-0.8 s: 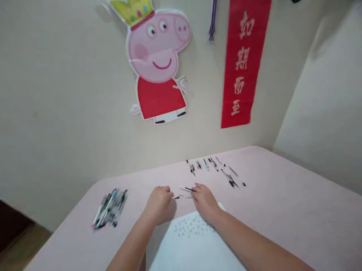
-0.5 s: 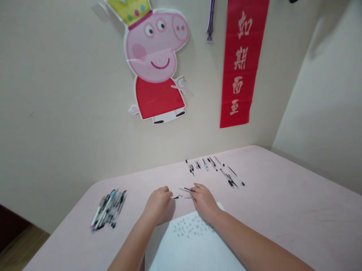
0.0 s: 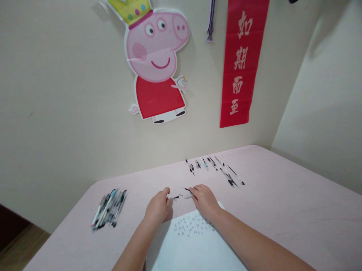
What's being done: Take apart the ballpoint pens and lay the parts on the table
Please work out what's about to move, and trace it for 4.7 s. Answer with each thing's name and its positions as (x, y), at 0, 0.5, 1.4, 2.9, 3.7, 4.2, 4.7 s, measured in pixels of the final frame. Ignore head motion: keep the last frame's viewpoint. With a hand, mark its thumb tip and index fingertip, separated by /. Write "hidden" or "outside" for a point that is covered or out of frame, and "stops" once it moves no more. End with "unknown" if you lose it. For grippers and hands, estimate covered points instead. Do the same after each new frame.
disassembled clear pen with black parts: (176, 197) (176, 197) (173, 197) hidden (179, 166) (181, 169) (181, 169)
right hand: (194, 195)/(188, 190) (186, 196)/(185, 196) (171, 201)/(176, 190) unknown

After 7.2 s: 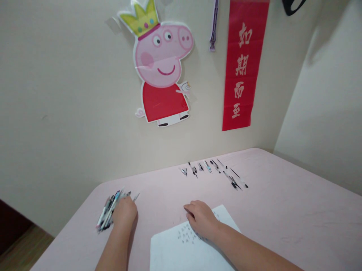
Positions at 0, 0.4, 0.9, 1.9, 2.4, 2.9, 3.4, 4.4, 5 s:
clear ballpoint pen: (134, 199) (172, 198) (178, 205) (177, 205) (174, 203) (171, 195) (177, 195) stops
left hand: (132, 201)/(134, 203) (171, 199)/(172, 202) (183, 206)/(185, 205) (185, 203)/(187, 202) (179, 202)/(182, 202) (168, 186)/(171, 188) (174, 192)/(174, 187) (173, 192)/(173, 191) (173, 192)/(173, 191)
right hand: (189, 214)/(187, 215) (191, 205)/(186, 193) (191, 202)/(186, 200) (193, 201)/(189, 201) (198, 199)/(193, 199) (193, 198)/(189, 196) (190, 198)/(190, 206) stops

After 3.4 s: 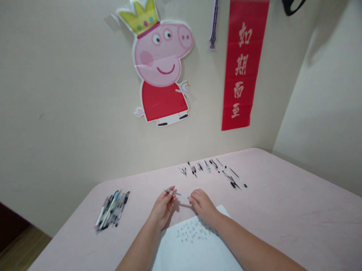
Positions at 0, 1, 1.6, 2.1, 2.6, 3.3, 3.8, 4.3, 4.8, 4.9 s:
clear ballpoint pen: (176, 194) (177, 195) (177, 195) (177, 196) (177, 196) (176, 196) (170, 193) (176, 196) (173, 192) (168, 189)
left hand: (173, 192)/(173, 187) (172, 192)/(172, 191) (172, 192)/(172, 191) (176, 192)/(174, 191) (181, 194)/(178, 196) (181, 195)/(180, 194) (177, 192)/(175, 193) (182, 194)/(178, 194) (176, 190)/(175, 191) (172, 188)/(171, 189)
right hand: (189, 197)/(190, 206) (190, 196)/(190, 202) (190, 197)/(189, 203) (191, 200)/(190, 200) (189, 201)/(189, 202) (190, 200)/(189, 201) (195, 196)/(194, 197) (192, 202)/(190, 202) (189, 205)/(185, 207) (189, 204)/(185, 206)

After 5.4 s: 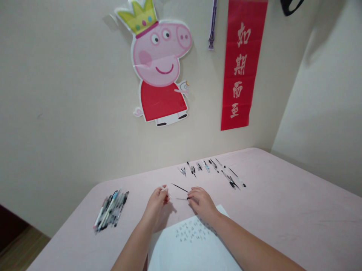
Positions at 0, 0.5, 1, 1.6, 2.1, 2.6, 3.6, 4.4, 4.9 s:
clear ballpoint pen: (162, 188) (178, 193) (182, 199) (188, 205) (187, 205) hidden hidden hidden (222, 184)
thin black ink refill: (181, 188) (189, 181) (185, 190) (189, 191) (186, 193) hidden hidden hidden (220, 177)
left hand: (169, 188)/(167, 186) (182, 201)/(184, 200) (187, 204)/(188, 199) (185, 206)/(186, 201) (179, 205)/(181, 204) (179, 203)/(179, 204) (181, 205)/(181, 205) (181, 205)/(181, 206) (182, 207)/(183, 209)
right hand: (191, 201)/(186, 199) (194, 193)/(190, 191) (194, 198)/(190, 199) (197, 194)/(195, 197) (188, 202)/(186, 194) (188, 199)/(179, 192) (220, 183)/(213, 176) (216, 183)/(212, 178) (193, 202)/(191, 200)

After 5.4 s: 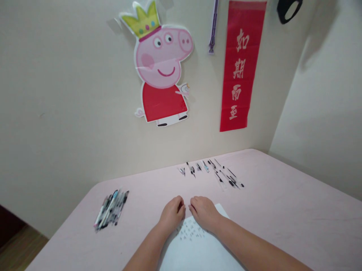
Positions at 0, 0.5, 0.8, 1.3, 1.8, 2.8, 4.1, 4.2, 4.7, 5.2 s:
ballpoint pen with black grip: hidden hidden hidden hidden (124, 195) (172, 198) (173, 205) stops
white paper with handwriting: (195, 243) (195, 243) (195, 243) (189, 251) (190, 252) (191, 246) stops
left hand: (182, 207)/(183, 209) (182, 207)/(183, 209) (174, 201)/(176, 202) (136, 195)/(138, 195) (124, 200)/(125, 200) (173, 201)/(176, 201) (181, 204)/(182, 206) stops
right hand: (191, 205)/(192, 208) (191, 205)/(192, 208) (191, 206)/(193, 208) (194, 212)/(194, 213) (187, 209)/(189, 210) (187, 198)/(184, 192) (185, 202)/(181, 202) stops

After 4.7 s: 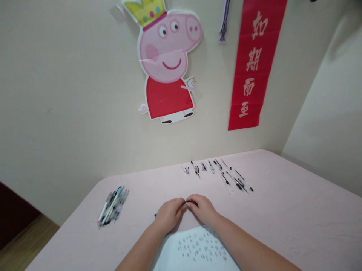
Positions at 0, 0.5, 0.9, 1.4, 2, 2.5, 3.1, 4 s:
pen cap with black clip: hidden hidden hidden (191, 196) (192, 200) (193, 203) (193, 202) (196, 200)
left hand: (185, 206)/(185, 209) (185, 206)/(185, 210) (185, 206)/(185, 208) (180, 205)/(179, 206) (178, 207)/(184, 207) (182, 206)/(185, 208) (180, 205)/(185, 207) (175, 203)/(180, 203)
right hand: (189, 204)/(185, 205) (189, 204)/(184, 205) (189, 205)/(185, 205) (195, 197)/(193, 198) (188, 203)/(184, 203) (189, 204)/(187, 206) (189, 205)/(186, 203) (193, 202)/(189, 202)

